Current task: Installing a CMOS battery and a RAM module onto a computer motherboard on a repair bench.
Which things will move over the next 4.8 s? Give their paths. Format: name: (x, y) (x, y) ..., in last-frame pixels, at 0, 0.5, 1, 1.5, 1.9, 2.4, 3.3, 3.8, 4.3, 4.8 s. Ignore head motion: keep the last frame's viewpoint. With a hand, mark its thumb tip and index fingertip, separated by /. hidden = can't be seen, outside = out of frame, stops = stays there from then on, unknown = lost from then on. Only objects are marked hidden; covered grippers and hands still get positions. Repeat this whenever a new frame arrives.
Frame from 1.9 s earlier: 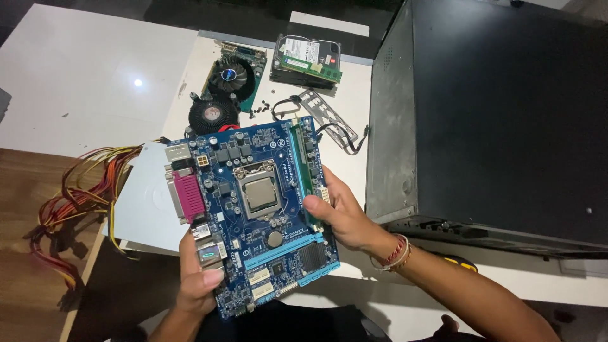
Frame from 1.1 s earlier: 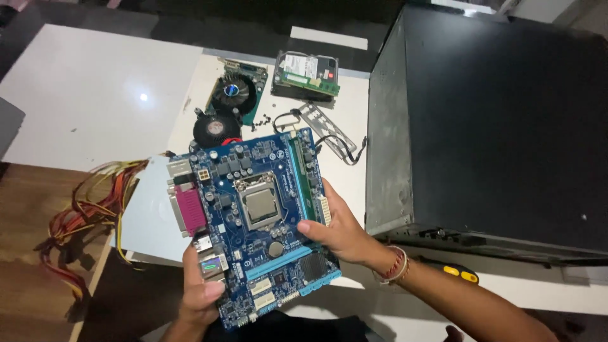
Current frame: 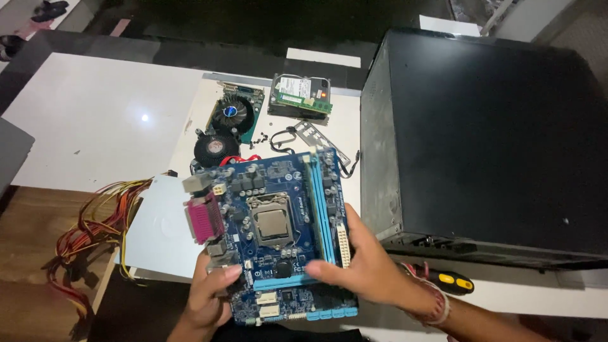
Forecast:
blue motherboard: (280, 236) (289, 249) (285, 250) (250, 233) (259, 236) (259, 234) (261, 238) (260, 238) (266, 241) (270, 244)
green RAM module: (303, 102) (303, 102) (303, 102) (303, 102) (303, 100) (302, 98) (364, 163) (341, 186) (331, 206) (326, 204)
left hand: (236, 271)/(228, 265) (243, 270)/(246, 251) (204, 278)/(202, 277) (186, 272)/(199, 238) (195, 278)/(201, 269) (196, 273)/(205, 257) (195, 281)/(201, 265) (196, 287)/(206, 283) (202, 273)/(216, 270) (206, 272)/(220, 269)
right hand: (308, 266)/(339, 198) (343, 287)/(347, 247) (333, 275)/(339, 243) (322, 141)/(301, 164) (318, 110)/(318, 96) (318, 118)/(314, 102) (364, 183)/(360, 169) (349, 200)/(345, 191) (337, 215)/(336, 211) (332, 212)/(333, 208)

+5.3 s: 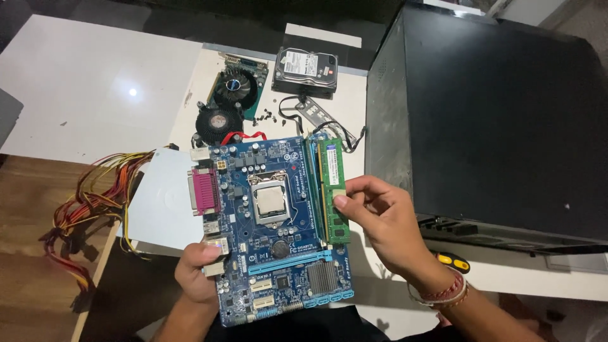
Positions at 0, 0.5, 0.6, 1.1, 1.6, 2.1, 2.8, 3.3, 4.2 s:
green RAM module: (333, 191) (335, 193) (335, 193) (333, 193) (337, 188) (366, 174) (412, 202) (349, 191) (357, 189)
left hand: (213, 249)/(237, 236) (214, 261)/(216, 255) (216, 263)/(218, 255) (211, 261)/(216, 257) (214, 252)/(234, 235) (209, 248)/(225, 234) (206, 249)/(225, 230) (203, 250)/(221, 240) (207, 250)/(225, 243)
right hand: (337, 198)/(339, 196) (337, 200)/(335, 198) (337, 200)/(335, 197) (336, 200)/(335, 198) (341, 196)/(338, 189) (370, 189)/(370, 161) (396, 208)/(403, 187) (381, 207)/(362, 181) (362, 196)/(356, 173)

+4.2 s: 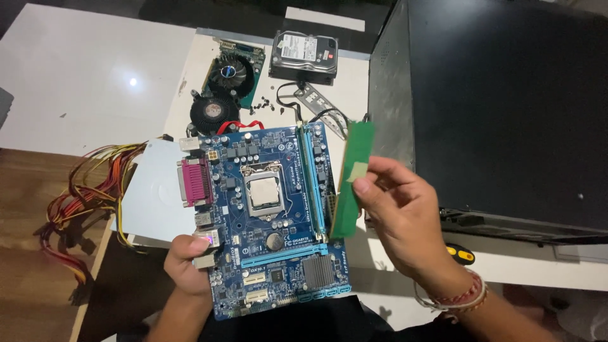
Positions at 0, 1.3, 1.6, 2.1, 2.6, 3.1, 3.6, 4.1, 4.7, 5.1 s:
green RAM module: (352, 180) (353, 170) (352, 170) (361, 165) (366, 165) (382, 192) (345, 185) (336, 176) (330, 175) (329, 172)
left hand: (203, 243)/(220, 235) (199, 252)/(201, 249) (200, 252)/(203, 250) (201, 244)/(224, 213) (200, 241)/(223, 210) (201, 243)/(222, 220) (196, 243)/(218, 215) (202, 242)/(229, 214) (204, 241)/(222, 235) (204, 240)/(222, 223)
right hand: (358, 186)/(353, 163) (361, 189)/(362, 179) (358, 190)/(371, 162) (364, 187)/(370, 159) (372, 182)/(369, 155) (368, 191)/(373, 180) (361, 189)/(351, 179) (342, 189)/(355, 149) (335, 180)/(337, 156) (335, 179)/(336, 152)

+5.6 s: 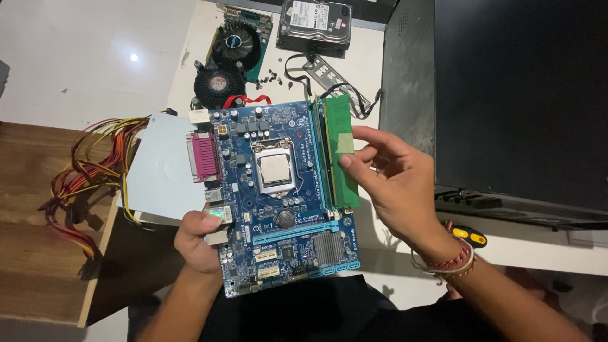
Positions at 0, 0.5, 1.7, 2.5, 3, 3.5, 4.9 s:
blue motherboard: (279, 198) (280, 198) (280, 201) (276, 199) (285, 192) (290, 186) (285, 183)
green RAM module: (341, 152) (341, 154) (337, 158) (325, 156) (333, 156) (316, 160) (315, 161)
left hand: (213, 219)/(236, 204) (217, 221)/(231, 209) (216, 227)/(225, 224) (209, 222)/(224, 201) (237, 223)/(251, 191) (245, 191)/(254, 174) (244, 193)/(247, 171)
right hand: (344, 160)/(350, 130) (344, 161)/(349, 131) (335, 167)/(343, 132) (344, 173)/(362, 130) (341, 192)/(339, 165) (329, 215)/(340, 162) (332, 211)/(338, 187)

